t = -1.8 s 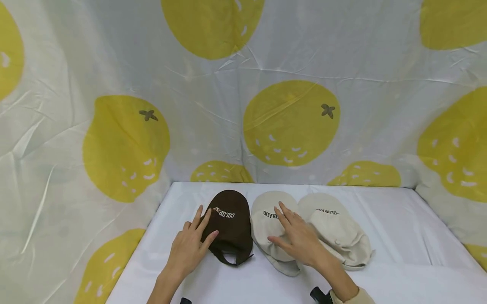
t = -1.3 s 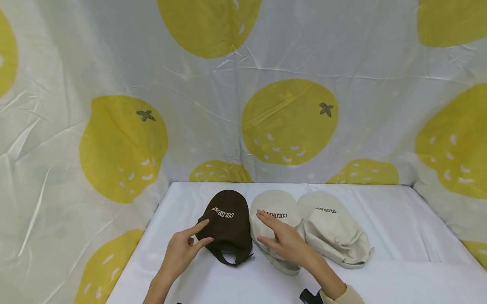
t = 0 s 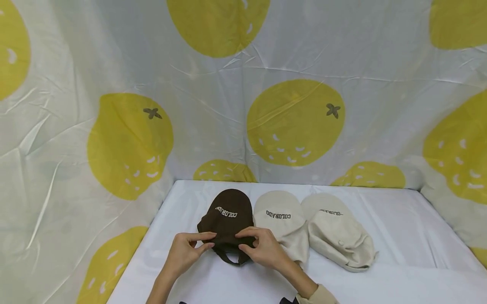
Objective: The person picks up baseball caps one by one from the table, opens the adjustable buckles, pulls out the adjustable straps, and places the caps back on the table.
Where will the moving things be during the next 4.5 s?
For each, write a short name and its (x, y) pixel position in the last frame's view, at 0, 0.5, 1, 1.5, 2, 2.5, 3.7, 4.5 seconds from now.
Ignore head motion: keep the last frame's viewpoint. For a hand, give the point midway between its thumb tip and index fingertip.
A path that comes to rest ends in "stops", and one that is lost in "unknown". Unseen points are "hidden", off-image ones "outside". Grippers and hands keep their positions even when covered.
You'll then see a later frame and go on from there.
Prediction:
dark brown baseball cap: (228, 227) (228, 227) (227, 227) (230, 236) (232, 240) (236, 236) (233, 226) (231, 222)
left hand: (210, 243) (209, 241) (208, 235) (210, 227) (215, 223) (222, 216) (213, 203) (210, 200)
right hand: (232, 243) (229, 242) (231, 236) (239, 228) (248, 225) (253, 220) (267, 218) (267, 219)

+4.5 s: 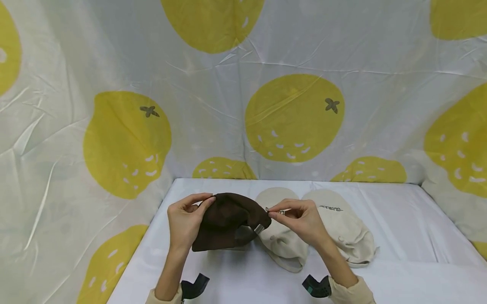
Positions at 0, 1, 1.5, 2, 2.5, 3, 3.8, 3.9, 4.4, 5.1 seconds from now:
dark brown baseball cap: (228, 220) (228, 214) (223, 217) (222, 216) (220, 215) (217, 215) (217, 224) stops
left hand: (208, 198) (235, 214) (251, 219) (250, 217) (245, 215) (243, 217) (245, 218) (245, 218) (244, 220) (237, 219)
right hand: (266, 217) (261, 209) (261, 209) (260, 209) (259, 207) (257, 210) (249, 222) stops

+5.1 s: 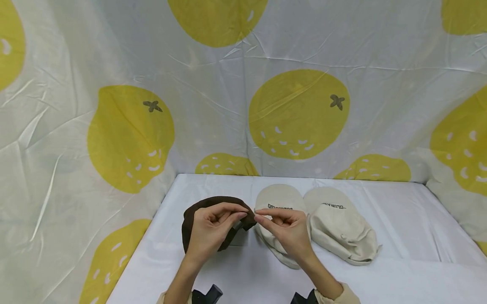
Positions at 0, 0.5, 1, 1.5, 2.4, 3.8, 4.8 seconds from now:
left hand: (240, 215) (239, 216) (240, 221) (243, 221) (242, 217) (224, 210) (230, 216)
right hand: (252, 218) (246, 226) (245, 225) (243, 227) (245, 226) (241, 231) (238, 231)

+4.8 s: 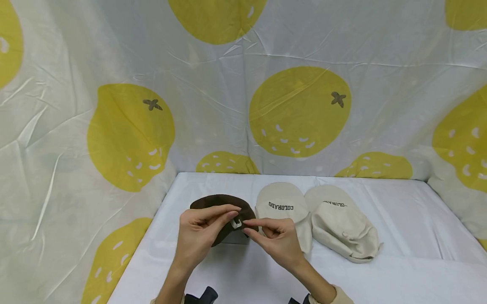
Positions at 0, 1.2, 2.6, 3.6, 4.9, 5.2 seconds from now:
dark brown baseball cap: (223, 217) (223, 215) (224, 214) (227, 206) (227, 200) (227, 200)
left hand: (231, 214) (237, 222) (237, 219) (231, 209) (235, 203) (236, 202)
right hand: (239, 230) (239, 234) (241, 232) (249, 214) (247, 203) (248, 202)

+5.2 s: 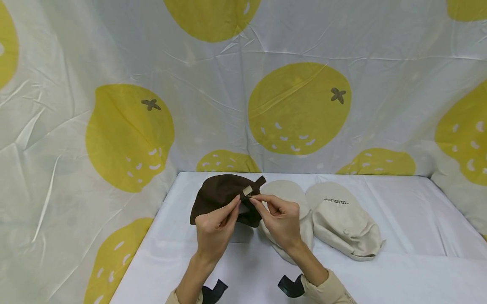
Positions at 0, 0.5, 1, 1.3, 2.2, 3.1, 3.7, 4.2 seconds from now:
left hand: (235, 202) (233, 202) (231, 201) (232, 201) (236, 205) (236, 209) (236, 214) (235, 218)
right hand: (247, 202) (251, 199) (247, 202) (248, 202) (251, 201) (256, 197) (264, 191) (262, 192)

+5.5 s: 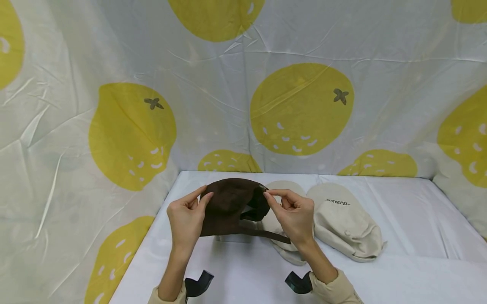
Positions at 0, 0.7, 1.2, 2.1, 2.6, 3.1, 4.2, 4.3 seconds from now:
dark brown baseball cap: (232, 207) (231, 209) (230, 213) (229, 218) (231, 231) (236, 234) stops
left hand: (205, 191) (206, 191) (209, 193) (209, 196) (215, 201) (218, 204) stops
right hand: (261, 196) (255, 207) (252, 215) (253, 224) (248, 214) (241, 214) stops

